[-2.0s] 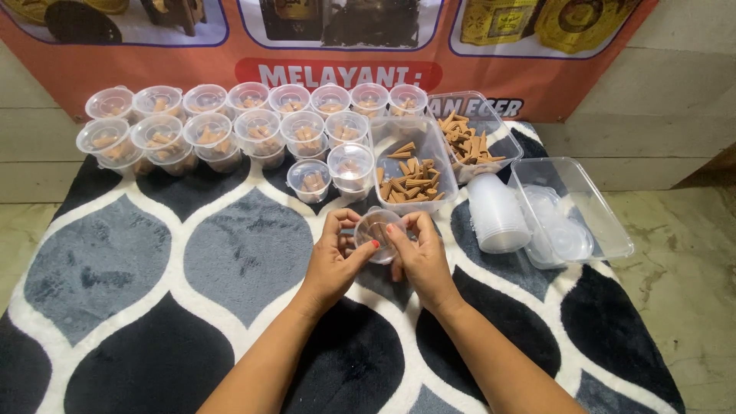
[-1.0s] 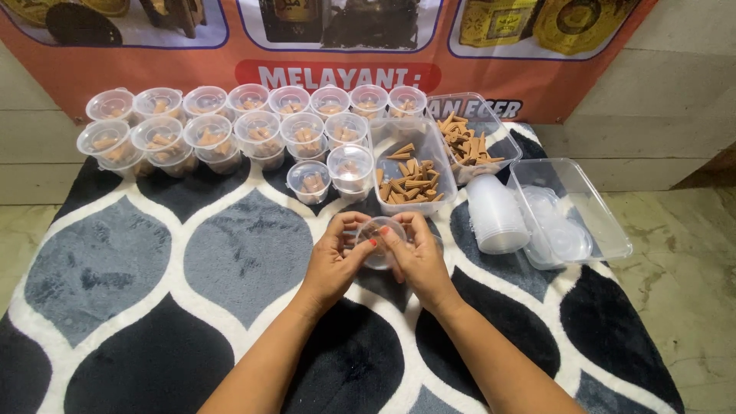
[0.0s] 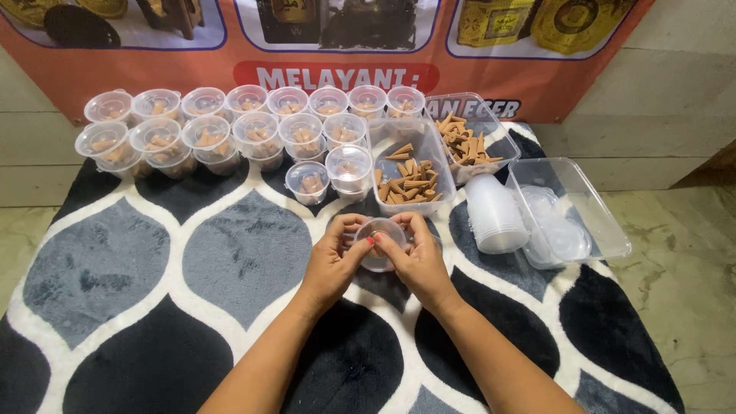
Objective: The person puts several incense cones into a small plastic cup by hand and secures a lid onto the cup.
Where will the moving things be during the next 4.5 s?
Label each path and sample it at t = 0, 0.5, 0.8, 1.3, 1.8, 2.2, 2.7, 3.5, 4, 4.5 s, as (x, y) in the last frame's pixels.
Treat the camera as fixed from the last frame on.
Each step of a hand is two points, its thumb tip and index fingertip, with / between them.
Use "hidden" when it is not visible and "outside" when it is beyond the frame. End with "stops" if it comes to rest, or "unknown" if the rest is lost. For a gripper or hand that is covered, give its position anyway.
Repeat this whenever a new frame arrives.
small clear lidded cup of incense cones: (379, 243) (375, 239) (377, 243) (370, 246) (272, 213) (258, 192) (263, 183) stops
small clear plastic cup: hidden hidden hidden hidden hidden hidden hidden hidden (496, 240) (505, 255)
left hand: (371, 240)/(366, 223) (371, 240)/(360, 213) (364, 235)/(366, 221) (386, 274)/(361, 224) (289, 235)/(255, 198) (259, 218)/(219, 190) (256, 217)/(219, 187) (241, 215)/(219, 192) (245, 215)/(228, 191) (270, 206)/(236, 178)
right hand: (377, 236)/(389, 224) (389, 229)/(390, 231) (375, 238)/(384, 226) (385, 228)/(378, 238) (381, 240)/(380, 242) (381, 240)/(380, 242) (380, 240)/(379, 242) (499, 232)/(482, 228) (512, 228)/(513, 235) (522, 243)/(511, 243)

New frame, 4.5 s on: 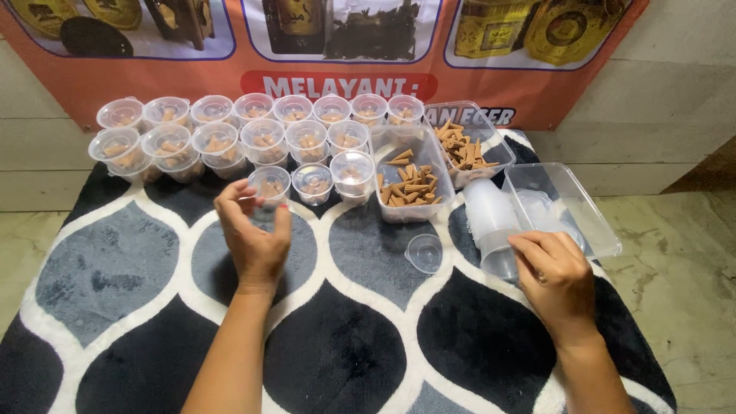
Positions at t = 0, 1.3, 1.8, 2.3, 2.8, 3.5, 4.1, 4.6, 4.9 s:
small clear plastic cup: (503, 255) (379, 243) (367, 238) (372, 238) (373, 238) (372, 237) (367, 240) (401, 256) (402, 259)
brown incense cone: hidden hidden (363, 235) (371, 248) (371, 249) (370, 248) (368, 250) (396, 266) (397, 268)
brown incense cone: hidden hidden hidden hidden hidden hidden (370, 236) (401, 257) (401, 260)
left hand: (278, 209)/(246, 182) (393, 268)/(376, 223) (384, 261)/(366, 219) (388, 261)/(366, 217) (389, 262)/(366, 217) (389, 262)/(366, 217) (384, 262)/(366, 219) (411, 286)/(399, 235) (409, 290)/(401, 238)
right hand: (518, 244)/(508, 244) (422, 165)/(429, 194) (369, 221)/(390, 237) (388, 185)/(398, 210) (385, 176)/(395, 214) (401, 196)/(406, 193) (376, 237)/(378, 235) (415, 166)/(401, 171) (387, 167)/(408, 176)

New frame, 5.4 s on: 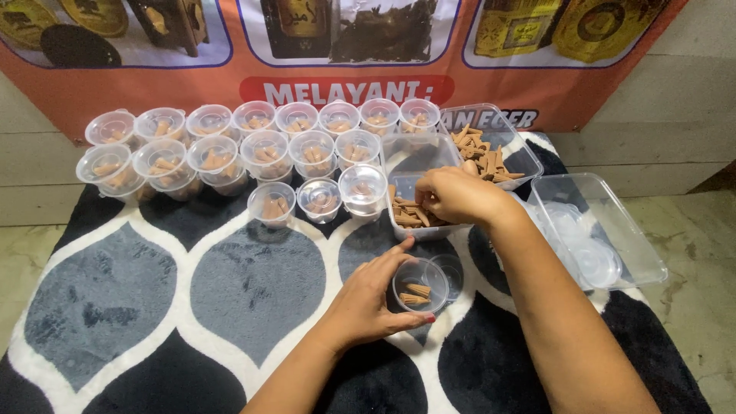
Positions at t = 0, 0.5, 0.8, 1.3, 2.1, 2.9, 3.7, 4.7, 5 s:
small clear plastic cup: (419, 287) (417, 284) (416, 283) (402, 276) (402, 274) (402, 273) (396, 268) stops
brown incense cone: (414, 299) (412, 297) (411, 295) (400, 289) (395, 287) (395, 287) (389, 283) stops
brown incense cone: (419, 289) (417, 287) (415, 285) (404, 277) (401, 277) (401, 278) (394, 273) hidden hidden
brown incense cone: hidden hidden hidden (413, 257) (404, 281) (404, 281) (400, 275) stops
left hand: (428, 324)/(418, 264) (430, 318)/(416, 264) (428, 315)/(414, 261) (421, 310)/(404, 255) (419, 308)/(402, 252) (419, 308)/(401, 252) (415, 302)/(395, 248) stops
right hand: (440, 202)/(427, 212) (464, 211)/(439, 226) (462, 210)/(437, 220) (420, 262)/(414, 258) (435, 177)/(441, 207) (399, 193)/(424, 229) (420, 174)/(424, 231) (423, 171)/(431, 218) (407, 185)/(427, 225)

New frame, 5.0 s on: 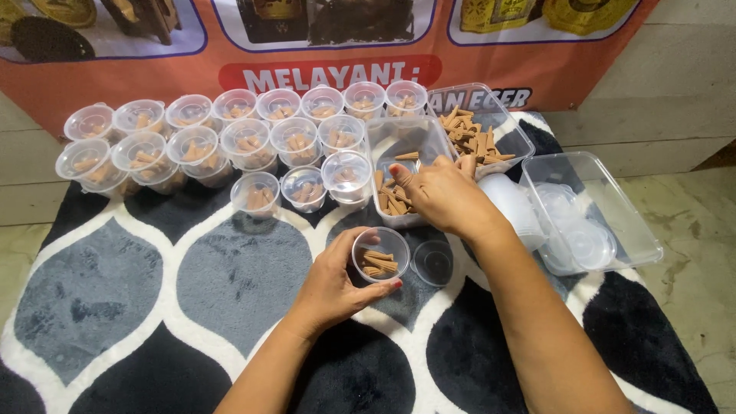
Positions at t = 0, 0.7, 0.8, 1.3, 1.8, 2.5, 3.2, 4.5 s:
round clear plastic lid: (434, 262) (434, 262) (434, 262) (434, 262) (434, 262) (433, 255) (386, 267) (382, 264)
left hand: (399, 287)/(376, 231) (400, 286)/(378, 232) (399, 287)/(377, 232) (400, 288)/(378, 234) (398, 290)/(379, 236) (390, 288)/(366, 236) (368, 264)/(371, 230) (383, 264)/(374, 238)
right hand: (390, 169)/(415, 210) (403, 168)/(433, 214) (403, 170)/(430, 216) (404, 165)/(413, 227) (373, 216)/(421, 259) (418, 276)/(435, 248) (385, 296)/(379, 266) (387, 264)/(387, 242)

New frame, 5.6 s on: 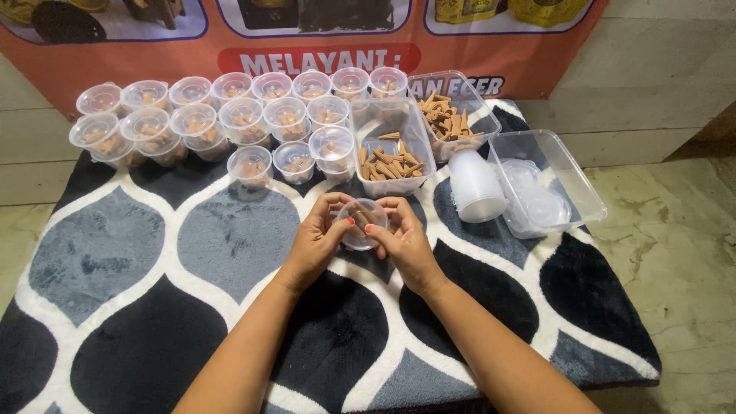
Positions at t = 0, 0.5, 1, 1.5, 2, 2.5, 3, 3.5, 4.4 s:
left hand: (351, 222)/(351, 204) (359, 229)/(346, 199) (361, 229)/(346, 202) (361, 230)/(350, 200) (357, 224)/(350, 199) (348, 216)/(353, 195) (361, 230)/(361, 192) (358, 224)/(350, 200) (356, 221)/(356, 198)
right hand: (366, 225)/(375, 206) (373, 220)/(380, 196) (374, 217)/(385, 203) (369, 222)/(381, 204) (385, 209)/(385, 204) (376, 221)/(376, 198) stops

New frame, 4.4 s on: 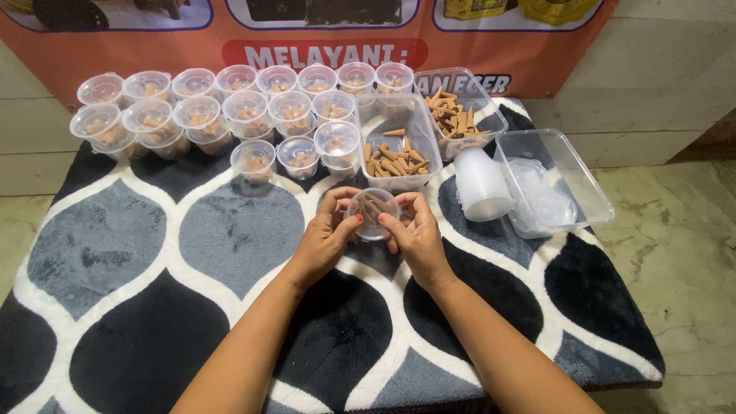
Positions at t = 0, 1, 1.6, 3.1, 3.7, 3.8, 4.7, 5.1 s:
small clear plastic cup: (373, 216) (375, 216) (372, 222) (374, 215) (370, 223) (370, 222) (370, 224) (348, 219)
round clear plastic lid: (373, 213) (375, 213) (372, 218) (374, 212) (370, 220) (370, 219) (370, 221) (349, 216)
left hand: (361, 217)/(360, 194) (370, 233)/(352, 198) (364, 221)/(362, 200) (373, 236)/(363, 191) (354, 206)/(372, 192) (355, 207)/(369, 189) (354, 209)/(360, 198) (360, 246)/(340, 192)
right hand: (383, 216)/(394, 206) (377, 212)/(384, 199) (376, 215)/(386, 208) (388, 204)/(380, 187) (366, 230)/(376, 198) (372, 221)/(378, 199) (371, 219)/(380, 208) (373, 215)/(375, 206)

